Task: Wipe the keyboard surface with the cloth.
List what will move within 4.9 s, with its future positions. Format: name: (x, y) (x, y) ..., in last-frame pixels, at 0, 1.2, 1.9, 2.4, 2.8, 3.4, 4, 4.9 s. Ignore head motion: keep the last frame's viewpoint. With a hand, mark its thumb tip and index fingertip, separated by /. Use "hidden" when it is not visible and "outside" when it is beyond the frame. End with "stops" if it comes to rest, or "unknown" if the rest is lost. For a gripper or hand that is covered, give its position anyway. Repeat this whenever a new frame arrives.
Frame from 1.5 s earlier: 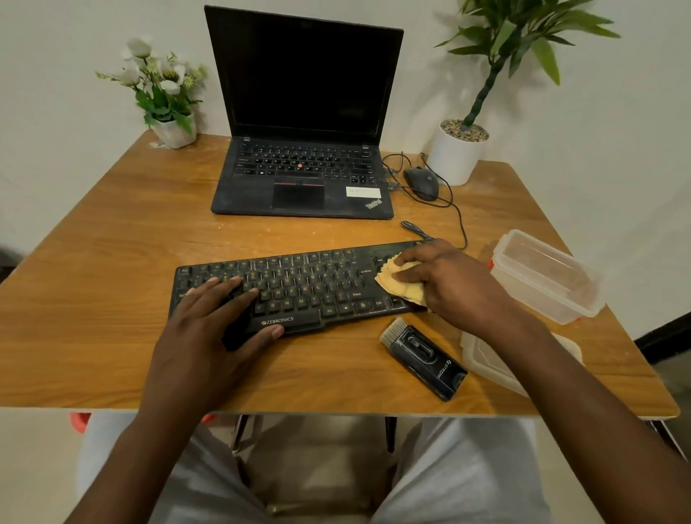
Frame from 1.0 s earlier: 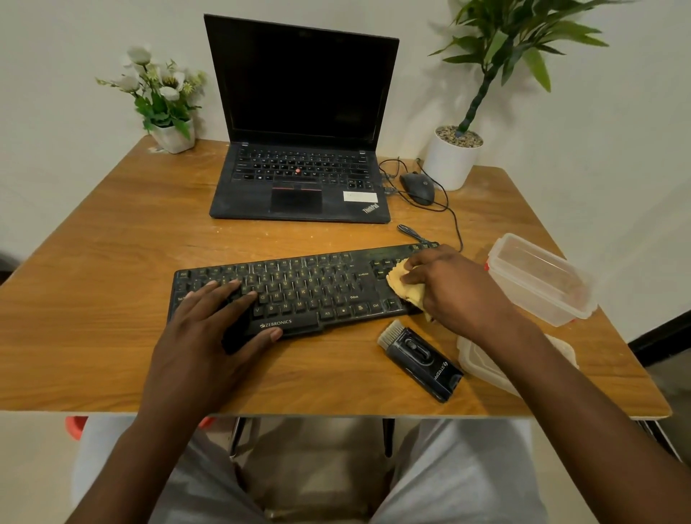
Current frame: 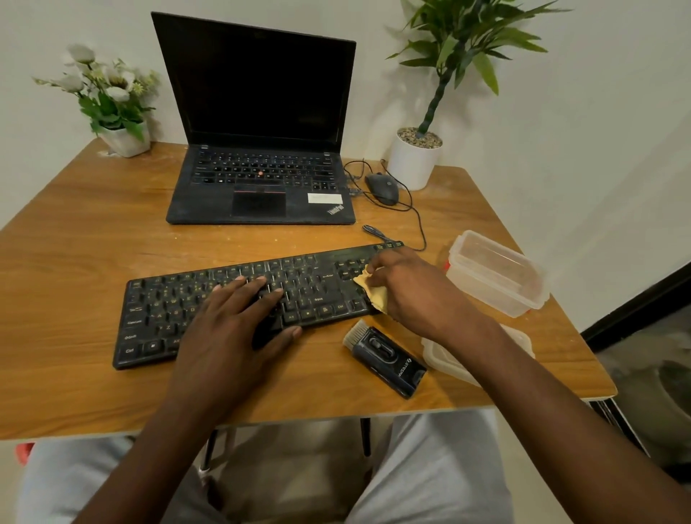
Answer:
yellow cleaning cloth: (373, 288) (408, 299) (411, 293) (398, 293) (387, 258) (345, 256) (360, 273) (391, 317)
left hand: (295, 330)/(278, 287) (293, 328)/(275, 287) (295, 330)/(277, 288) (294, 331)/(275, 290) (296, 330)/(276, 287) (295, 330)/(277, 285) (296, 330)/(279, 286) (381, 306)/(386, 299)
right hand: (386, 291)/(363, 277) (427, 309)/(399, 298) (427, 287)/(407, 272) (413, 293)/(392, 278) (401, 256)/(391, 239) (361, 258)/(349, 244) (370, 250)/(348, 244) (421, 303)/(407, 286)

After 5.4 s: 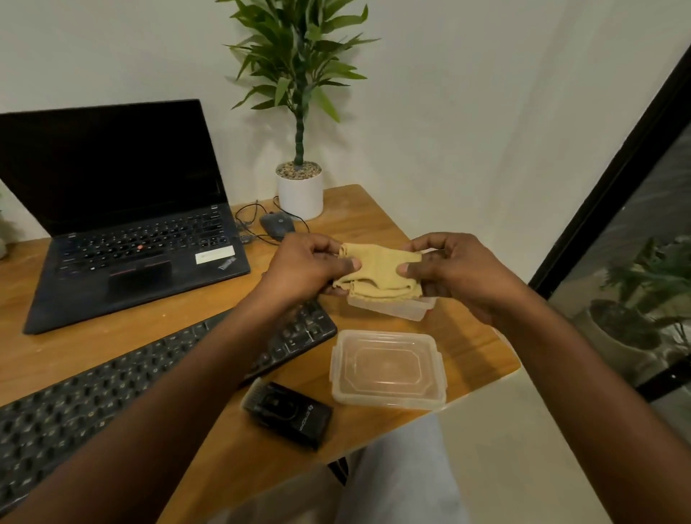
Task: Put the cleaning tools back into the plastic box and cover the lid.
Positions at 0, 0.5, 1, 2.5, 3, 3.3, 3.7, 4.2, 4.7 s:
yellow cleaning cloth: (378, 271) (394, 274) (387, 284) (384, 292) stops
black cleaning brush: (287, 412) (287, 412) (287, 412) (311, 374) (390, 267) (394, 279) stops
left hand: (356, 268)/(346, 263) (379, 273)/(374, 261) (368, 272)/(374, 256) (277, 395)/(295, 344) (368, 275)/(376, 249) (375, 285)/(379, 260) (375, 285)/(379, 257) (353, 302)/(351, 295) (338, 361)/(337, 364)
right hand: (401, 272)/(402, 256) (409, 277)/(410, 260) (413, 275)/(405, 260) (314, 407)/(312, 359) (407, 288)/(399, 255) (406, 294)/(401, 266) (409, 296)/(402, 267) (412, 324)/(413, 312) (431, 368)/(435, 347)

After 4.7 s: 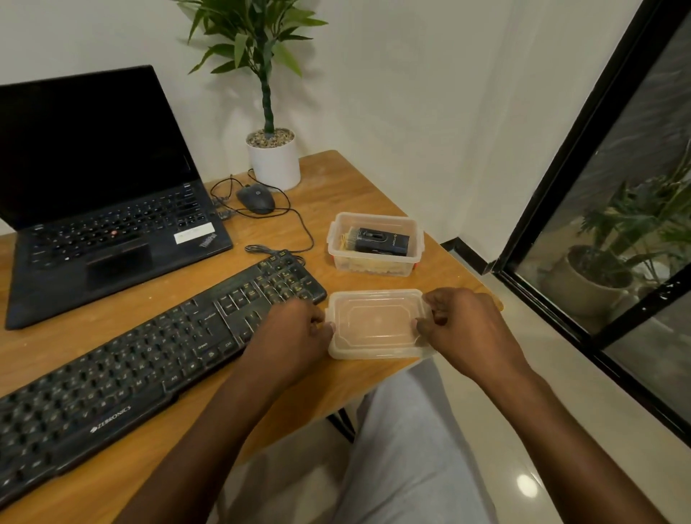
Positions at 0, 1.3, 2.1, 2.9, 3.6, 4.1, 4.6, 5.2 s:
clear plastic lid: (377, 323) (376, 228) (375, 233) (376, 234) (375, 232) (376, 232) (375, 233) (374, 202)
clear plastic box with red latches: (375, 244) (375, 244) (374, 247) (374, 248) (375, 245) (376, 245) (374, 246) (374, 214)
left hand: (328, 323)/(328, 326) (334, 224)/(332, 226) (336, 237)/(329, 240) (338, 219)/(338, 233) (332, 235)/(327, 231) (329, 231)/(333, 228) (331, 235)/(332, 233) (339, 192)/(344, 183)
right hand: (419, 319)/(421, 299) (417, 228)/(427, 218) (415, 237)/(422, 227) (422, 233)/(418, 245) (418, 235)/(420, 238) (419, 238)/(420, 241) (418, 236)/(416, 244) (389, 221)/(391, 227)

